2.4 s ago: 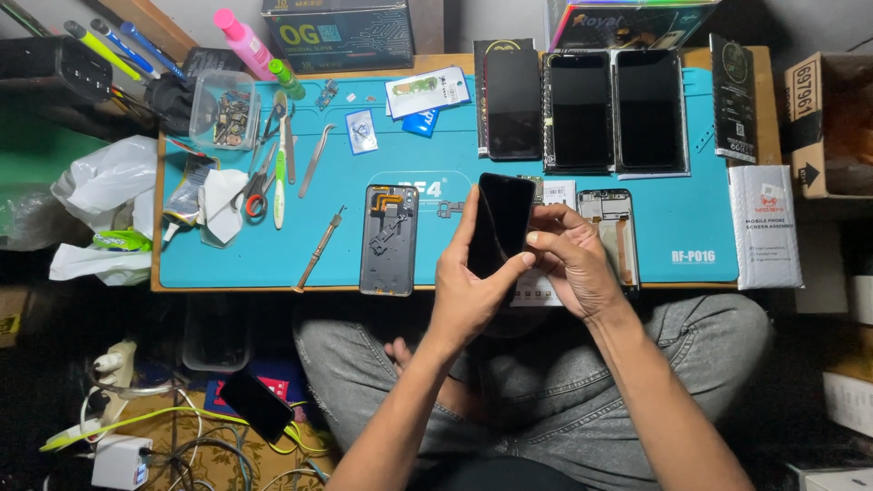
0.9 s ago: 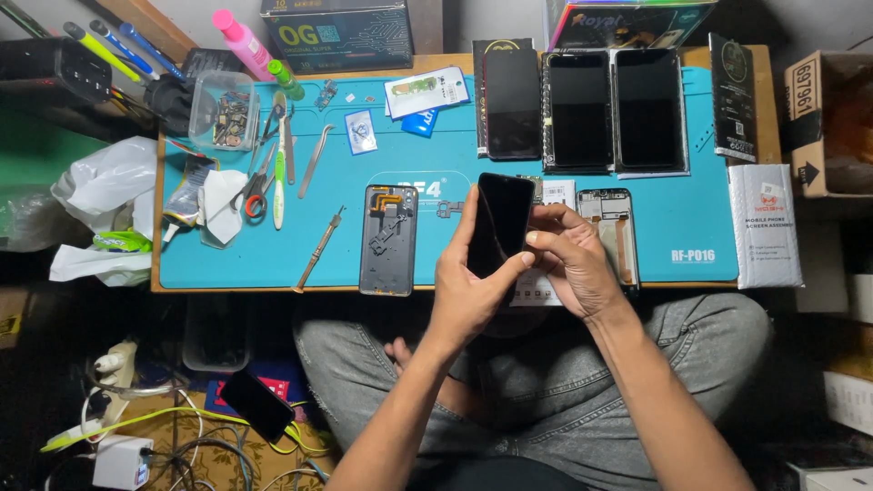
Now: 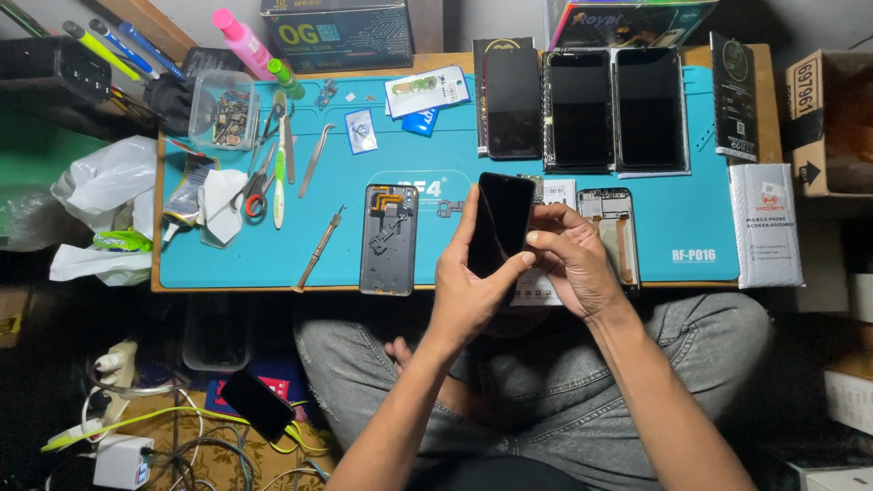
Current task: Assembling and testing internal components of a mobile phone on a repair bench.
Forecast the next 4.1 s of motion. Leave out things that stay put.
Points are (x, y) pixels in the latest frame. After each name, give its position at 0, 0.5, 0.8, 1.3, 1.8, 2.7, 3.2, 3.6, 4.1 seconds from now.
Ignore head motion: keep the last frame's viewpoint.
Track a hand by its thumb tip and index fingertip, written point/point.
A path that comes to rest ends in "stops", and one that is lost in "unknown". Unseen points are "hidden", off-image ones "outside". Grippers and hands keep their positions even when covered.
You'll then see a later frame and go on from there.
black smartphone with open back: (501, 225) (502, 225) (502, 224) (501, 225) (500, 225) (507, 242) (543, 249) (540, 254) (534, 259)
left hand: (534, 258)/(474, 178) (535, 258)/(475, 178) (535, 258)/(475, 178) (537, 258)/(476, 179) (534, 257)/(472, 179) (505, 242)/(492, 197) (539, 245)/(538, 214) (536, 244)/(543, 233) (516, 236)/(508, 215)
right hand: (527, 238)/(534, 214) (527, 237)/(535, 214) (527, 237)/(534, 213) (526, 236)/(533, 212) (525, 236)/(532, 211) (531, 224)/(529, 209) (586, 204)/(530, 210) (578, 205)/(524, 219) (572, 216)/(538, 208)

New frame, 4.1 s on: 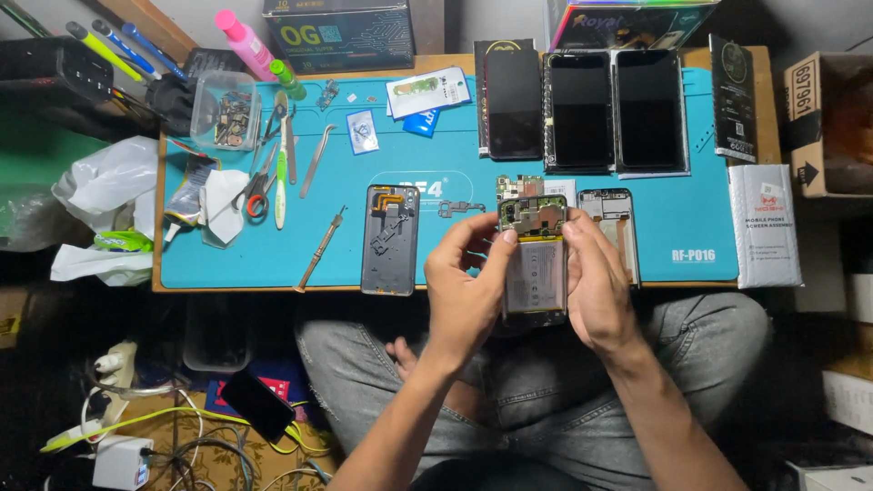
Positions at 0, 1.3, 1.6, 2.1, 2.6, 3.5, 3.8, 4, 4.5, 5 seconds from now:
black smartphone with open back: (533, 259) (496, 296) (462, 329) (419, 348) (412, 348) (497, 282) (510, 258) (512, 255) (513, 251) (516, 259)
left hand: (515, 236)/(507, 216) (482, 224)/(470, 202) (458, 231)/(448, 223) (360, 268)/(376, 254) (386, 324)/(386, 308) (482, 271)/(479, 260) (512, 240)/(512, 236) (515, 233)/(512, 232) (513, 229)/(510, 226) (491, 223)/(477, 202)
right hand: (571, 217)/(537, 209) (495, 298)/(488, 260) (443, 326)/(429, 310) (419, 334)/(418, 289) (423, 312)/(421, 286) (512, 260)/(499, 223) (528, 245)/(518, 206) (525, 241)/(514, 196) (526, 240)/(511, 196) (527, 232)/(512, 199)

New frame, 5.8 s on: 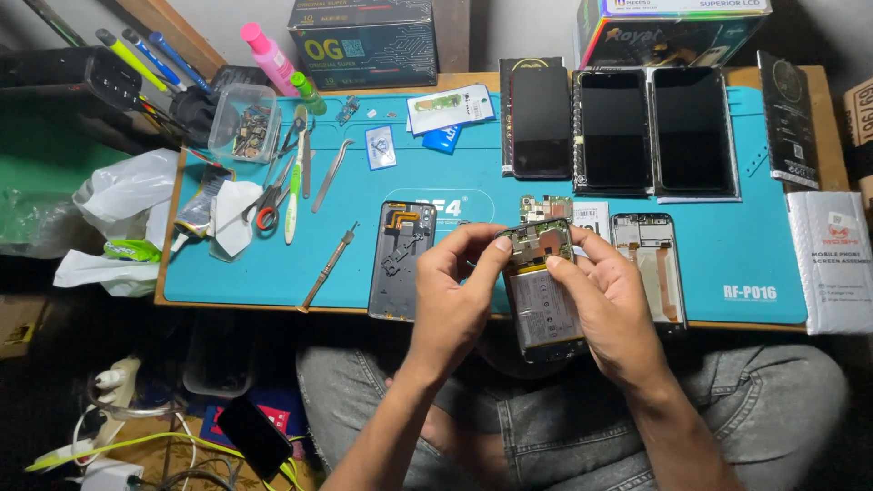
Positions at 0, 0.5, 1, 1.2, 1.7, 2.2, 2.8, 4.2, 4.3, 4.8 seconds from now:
black smartphone with open back: (543, 291) (498, 280) (381, 348) (340, 384) (283, 442) (288, 442) (284, 442) (451, 314) (452, 313) (444, 306)
teal charging cable: hidden hidden hidden hidden hidden outside outside (392, 407) (395, 398) (398, 386)
left hand: (509, 243)/(513, 233) (485, 312)/(481, 274) (388, 430)/(369, 384) (336, 474)/(317, 439) outside outside outside (391, 420)/(405, 420) (395, 410)/(408, 414) (396, 400)/(409, 401)
right hand: (554, 259)/(543, 235) (507, 290)/(535, 214) (418, 373)/(412, 326) (381, 393)/(377, 343) (290, 445)/(277, 415) (295, 443)/(282, 418) (291, 443)/(278, 420) (464, 336)/(471, 297) (464, 333)/(470, 296) (457, 326)/(464, 287)

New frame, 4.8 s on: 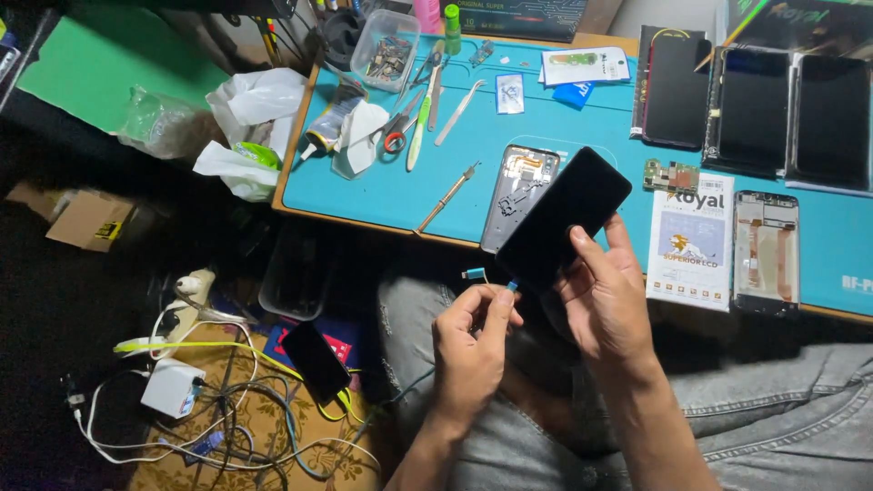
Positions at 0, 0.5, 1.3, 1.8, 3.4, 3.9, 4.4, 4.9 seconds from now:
black smartphone with open back: (563, 218) (561, 208) (543, 183) (526, 168) (545, 165) (544, 167) (547, 164) (553, 162)
teal charging cable: (510, 288) (509, 277) (494, 252) (477, 242) (492, 248) stops
left hand: (509, 299)/(519, 304) (508, 287)/(518, 292) (491, 255)/(495, 262) (471, 250)/(477, 251) unknown
right hand: (578, 237)/(584, 203) (576, 224)/(581, 192) (557, 193)/(571, 163) (539, 188)/(553, 151) (559, 180)/(569, 142) (560, 180)/(568, 142) (563, 182)/(573, 144) (565, 181)/(571, 131)

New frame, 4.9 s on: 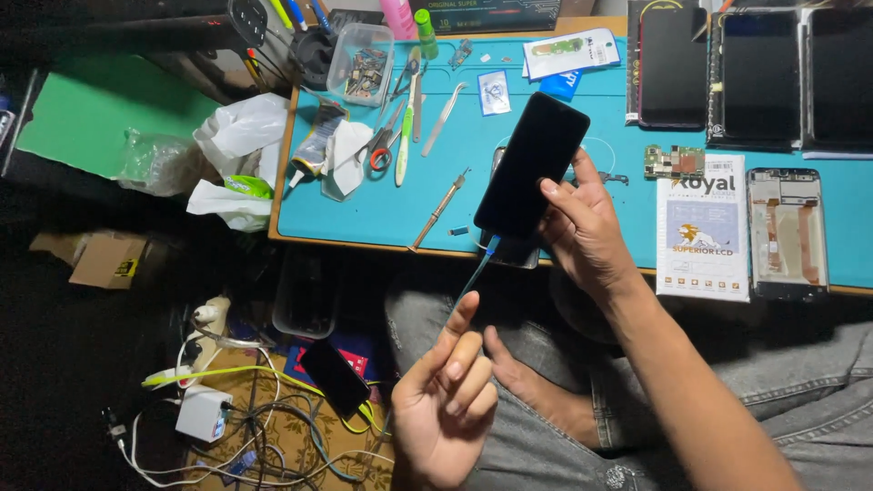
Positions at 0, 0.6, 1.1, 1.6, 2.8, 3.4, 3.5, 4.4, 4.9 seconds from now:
black smartphone with open back: (532, 168) (526, 171) (522, 172) (519, 173) (520, 175) (524, 177) (524, 177) (514, 175) (513, 174)
teal charging cable: (482, 265) (484, 253) (480, 250) stops
left hand: (444, 343)/(475, 300) (480, 257)/(475, 250) (476, 254)/(478, 258) stops
right hand: (545, 187)/(549, 134) (539, 190)/(548, 151) (531, 194)/(546, 153) (526, 194)/(542, 150) (526, 193)/(542, 152) (536, 199)/(550, 157) (535, 200)/(548, 157) (524, 196)/(538, 153) (521, 196)/(538, 150)

